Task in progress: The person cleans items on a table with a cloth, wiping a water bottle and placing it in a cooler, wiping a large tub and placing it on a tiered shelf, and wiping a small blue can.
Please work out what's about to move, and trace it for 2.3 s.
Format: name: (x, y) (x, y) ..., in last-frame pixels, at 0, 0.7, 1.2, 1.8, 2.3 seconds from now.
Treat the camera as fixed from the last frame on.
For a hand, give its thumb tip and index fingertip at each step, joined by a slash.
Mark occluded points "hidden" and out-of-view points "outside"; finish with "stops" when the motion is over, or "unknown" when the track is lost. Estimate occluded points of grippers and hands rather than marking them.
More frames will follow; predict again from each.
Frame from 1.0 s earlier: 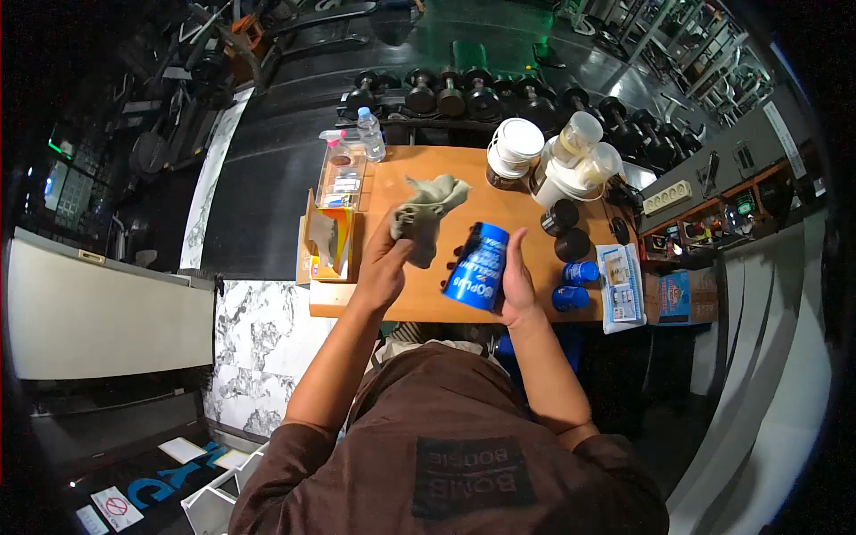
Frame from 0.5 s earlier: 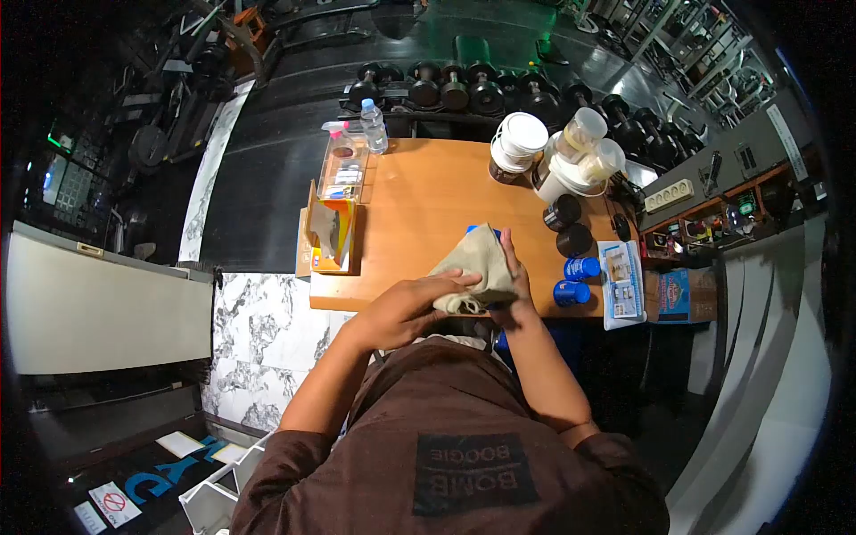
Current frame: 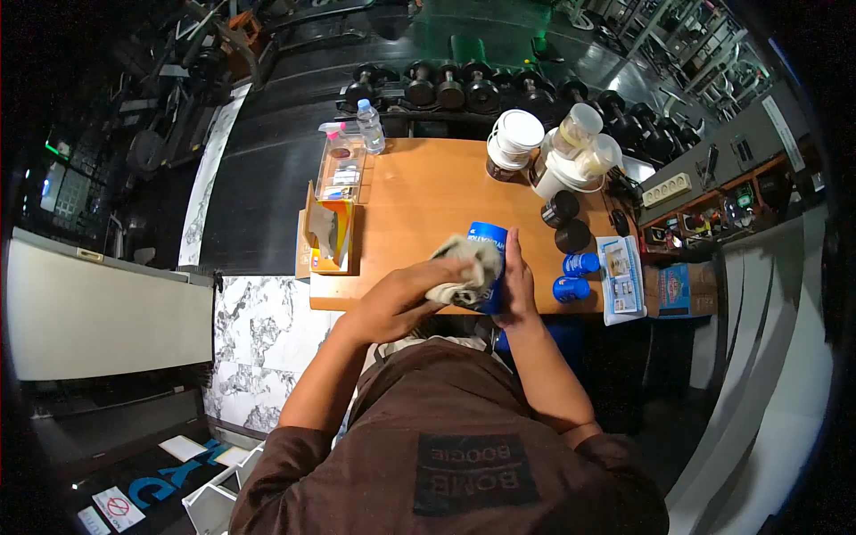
beige cleaning cloth: (467, 272) (449, 283) (414, 227) (437, 273) (464, 282)
left hand: (431, 303)/(464, 275) (422, 289)/(435, 267) (398, 252)/(402, 225) (411, 276)/(425, 248) (448, 289)/(460, 267)
right hand: (519, 225)/(473, 227) (525, 224)/(477, 231) (502, 238)/(464, 238) (512, 239)/(480, 237) (511, 233)/(482, 232)

